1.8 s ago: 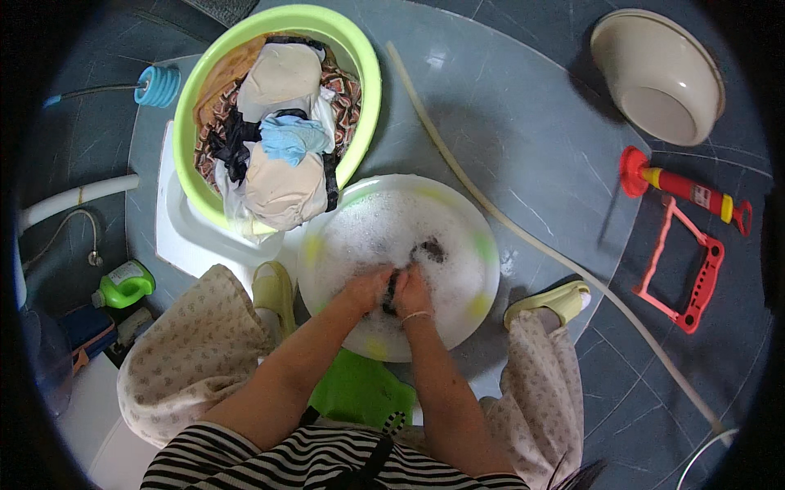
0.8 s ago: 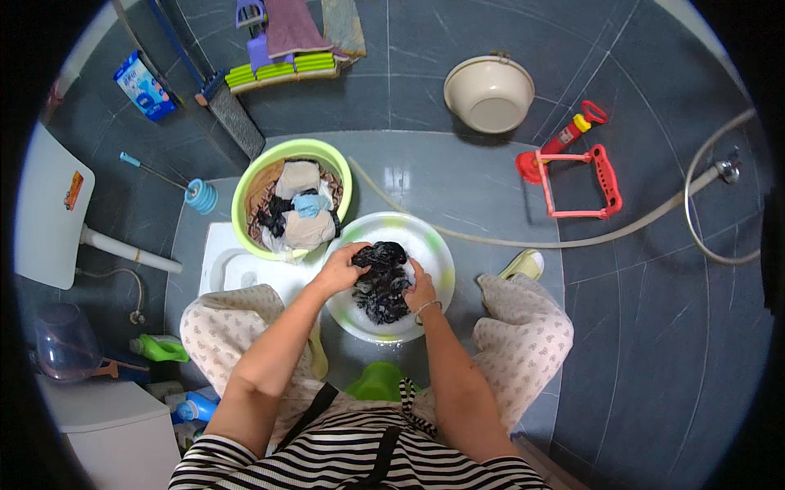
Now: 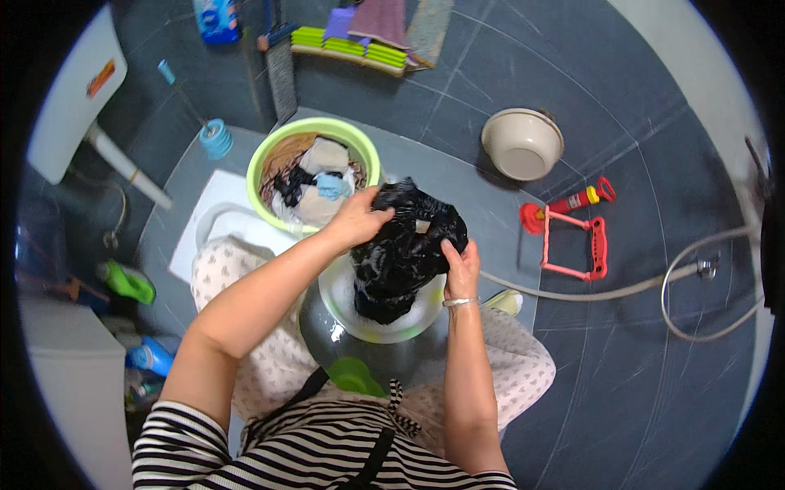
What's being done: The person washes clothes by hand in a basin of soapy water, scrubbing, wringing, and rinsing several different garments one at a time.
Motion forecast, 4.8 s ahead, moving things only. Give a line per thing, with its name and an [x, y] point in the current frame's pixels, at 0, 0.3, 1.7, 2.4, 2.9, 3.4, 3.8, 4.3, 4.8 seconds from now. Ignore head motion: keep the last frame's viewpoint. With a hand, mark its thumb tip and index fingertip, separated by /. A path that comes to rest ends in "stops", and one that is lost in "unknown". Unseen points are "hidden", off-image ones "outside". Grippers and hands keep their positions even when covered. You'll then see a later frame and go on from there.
black garment: [402, 249] [385, 275] [393, 259] [376, 292] [387, 284] [370, 271] [361, 278] [384, 262] [382, 268]
left hand: [391, 212]/[387, 199] [423, 247]/[426, 238] [368, 274]/[365, 251] [375, 299]/[373, 288] [381, 274]/[386, 266] [368, 309]/[372, 270] [360, 306]/[361, 305] [372, 281]/[374, 268] [422, 275]/[420, 251]
right hand: [445, 243]/[451, 232] [405, 246]/[430, 217] [418, 269]/[427, 246] [374, 305]/[382, 294] [397, 276]/[400, 271] [380, 296]/[387, 279] [375, 293]/[382, 288] [393, 275]/[399, 265] [407, 267]/[423, 243]

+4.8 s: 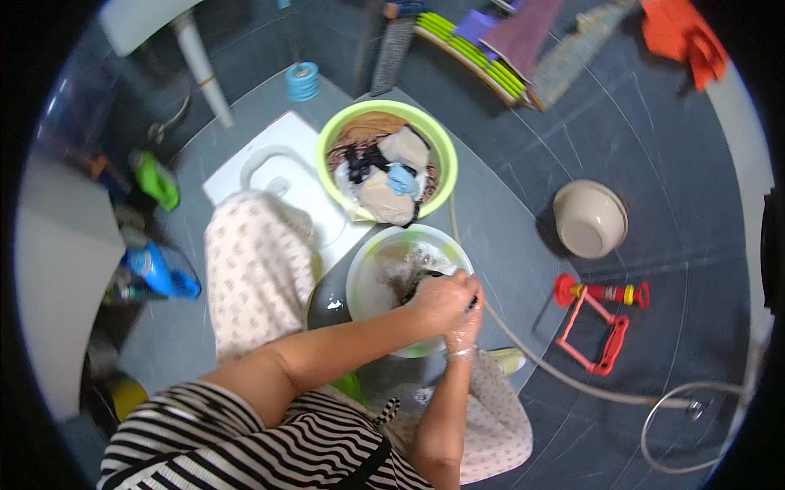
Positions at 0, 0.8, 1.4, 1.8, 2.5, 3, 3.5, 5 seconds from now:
black garment: [426, 285] [439, 308] [405, 300] [408, 298] [414, 293] [412, 298] stops
light blue cloth: [402, 180] [402, 180] [402, 180] [402, 180] [402, 180] [402, 184] [442, 260] hidden
beige and black bra: [386, 180] [386, 180] [386, 180] [386, 180] [386, 180] [386, 180] [386, 180] [449, 297]
left hand: [463, 310]/[470, 286] [438, 289]/[426, 295] [394, 323]/[408, 302] [383, 318]/[391, 314] [377, 219]/[379, 213] [391, 202]/[404, 188] [435, 249]/[440, 233] [523, 341]/[511, 327]
right hand: [449, 295]/[473, 278] [462, 312]/[472, 298] [405, 313]/[413, 314] [405, 319]/[411, 317] [410, 323]/[423, 307] [400, 333]/[411, 319] [392, 329]/[398, 323] [450, 306]/[462, 299]

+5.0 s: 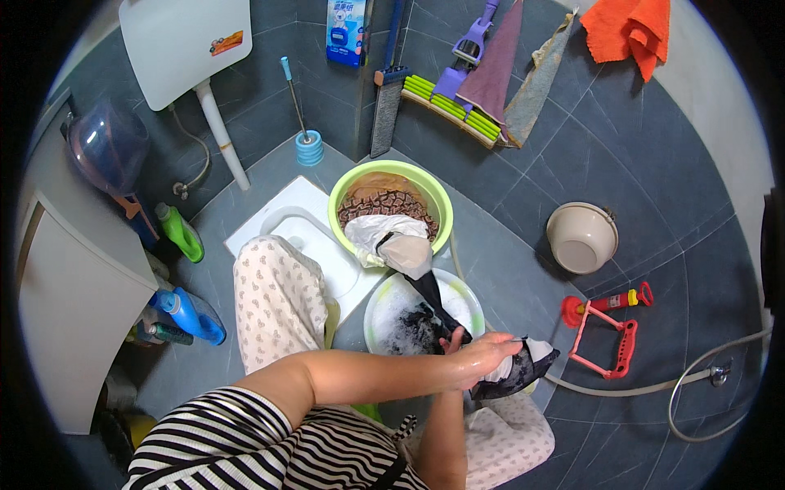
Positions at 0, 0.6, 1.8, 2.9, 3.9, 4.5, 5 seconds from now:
black garment: [415, 331] [415, 331] [415, 331] hidden [438, 332] [399, 360] [427, 348]
beige and black bra: [451, 321] [434, 342] [408, 353] [416, 339] hidden [445, 385] hidden
left hand: [518, 342]/[509, 337] [430, 319]/[429, 318] [401, 359]/[404, 344] [397, 359]/[406, 339] [399, 347]/[432, 325] [399, 360]/[405, 347] [416, 345]/[422, 330]
right hand: [455, 334]/[466, 327] [455, 363]/[463, 355] [406, 356]/[410, 357] [410, 352]/[418, 352] [410, 347]/[416, 343] [408, 351]/[404, 357] [431, 331]/[433, 337]

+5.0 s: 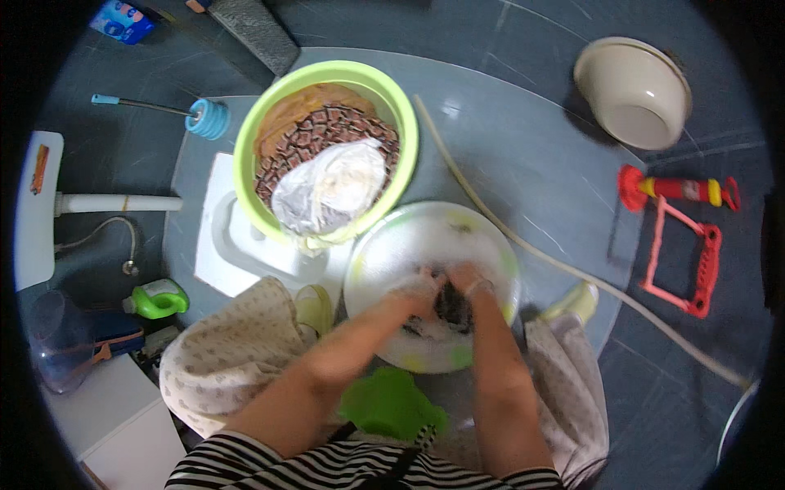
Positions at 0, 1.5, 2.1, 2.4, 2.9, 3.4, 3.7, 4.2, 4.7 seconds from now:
black garment: [450, 304] [423, 261] [423, 261] [423, 261] [431, 339] [437, 321] [415, 273] [420, 290] [421, 335]
white garment: [329, 190] [366, 374] [431, 365] [429, 291] [441, 287] [450, 283] [435, 324] [413, 321] [422, 306]
left hand: [433, 310]/[437, 281] [467, 434]/[476, 434] [442, 377]/[445, 372] [431, 333]/[442, 293] [425, 308]/[424, 286] [433, 296]/[423, 275] [418, 348]/[426, 303] [407, 322]/[417, 297] [413, 308]/[410, 293]
right hand: [451, 276]/[456, 277] [482, 339]/[469, 308] [496, 313]/[511, 277] [447, 297]/[455, 278] [430, 301]/[441, 294] [455, 249]/[460, 240] [433, 292]/[444, 281] [418, 315]/[431, 306] [433, 310]/[434, 307]

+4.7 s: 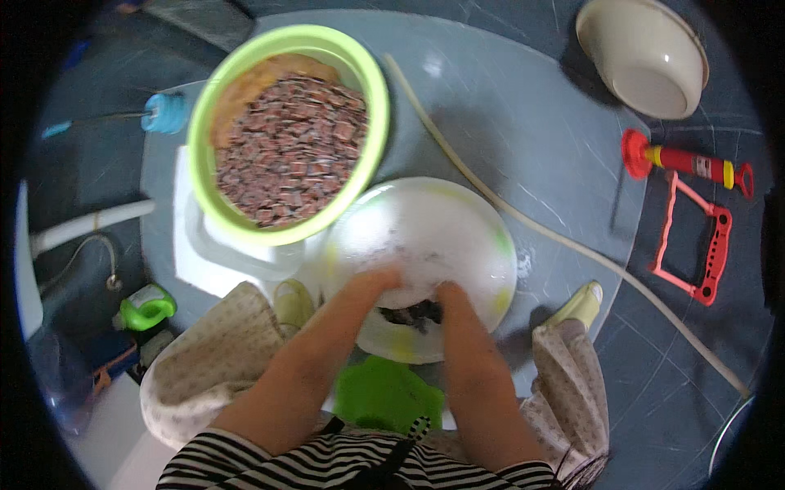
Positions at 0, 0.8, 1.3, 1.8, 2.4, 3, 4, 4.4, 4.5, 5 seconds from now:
black garment: [412, 315] [396, 282] [396, 282] [396, 282] hidden hidden hidden hidden hidden hidden
white garment: [411, 284] [431, 243] [432, 217] stops
brown patterned garment: [291, 149] [298, 153] [310, 245] [425, 308] [402, 266] [394, 253] [414, 263] [403, 258] [405, 258] [416, 255]
left hand: [401, 286]/[398, 268] [362, 205]/[357, 189] [460, 369]/[475, 350] [372, 251]/[350, 218] [416, 308]/[415, 283] [418, 276]/[419, 252] [395, 307]/[410, 253] [400, 274]/[401, 256] [393, 274]/[394, 262] [407, 257]/[406, 232]
right hand: [423, 287]/[425, 281] [425, 290]/[434, 273] [477, 286]/[437, 271] [542, 418]/[538, 375] [436, 291]/[441, 274] [424, 290]/[427, 279] [401, 297]/[414, 270] [405, 272]/[418, 256] [404, 277]/[413, 265] [432, 235]/[436, 234]

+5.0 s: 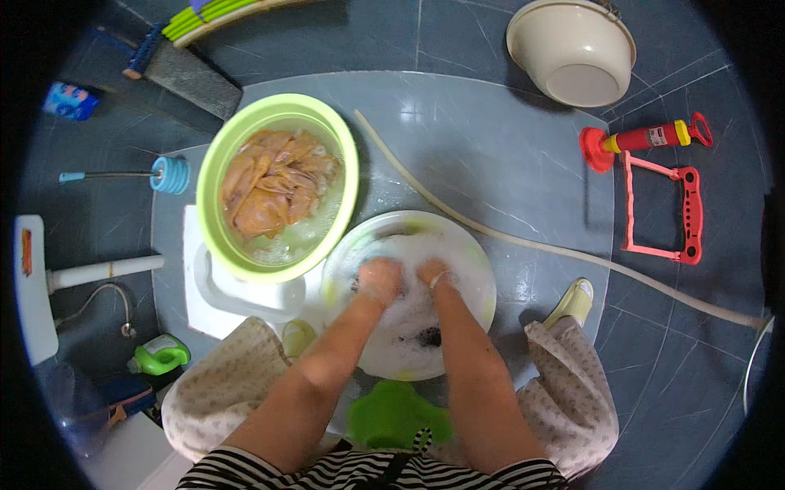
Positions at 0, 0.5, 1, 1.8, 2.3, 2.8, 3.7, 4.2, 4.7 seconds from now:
white garment: [419, 256] [419, 256] [421, 253] [423, 249] [417, 284] [441, 280] [521, 266] [454, 264] [481, 248]
brown patterned garment: [405, 288] [396, 284] [396, 308] [390, 284] [374, 290] [395, 325] [309, 377] stops
left hand: [396, 289]/[392, 268] [405, 337]/[401, 286] [389, 311]/[386, 303] [401, 340]/[409, 318] [385, 329]/[390, 298] [382, 311]/[378, 299] [423, 330]/[474, 327] [433, 294]/[451, 293] [441, 325]/[449, 300]
right hand: [417, 268]/[421, 267] [416, 318]/[420, 305] [406, 311]/[412, 305] [407, 291]/[417, 278] [394, 320]/[401, 302] [405, 293]/[414, 290] [528, 359]/[517, 350] [428, 325]/[438, 323] [515, 299]/[507, 288]

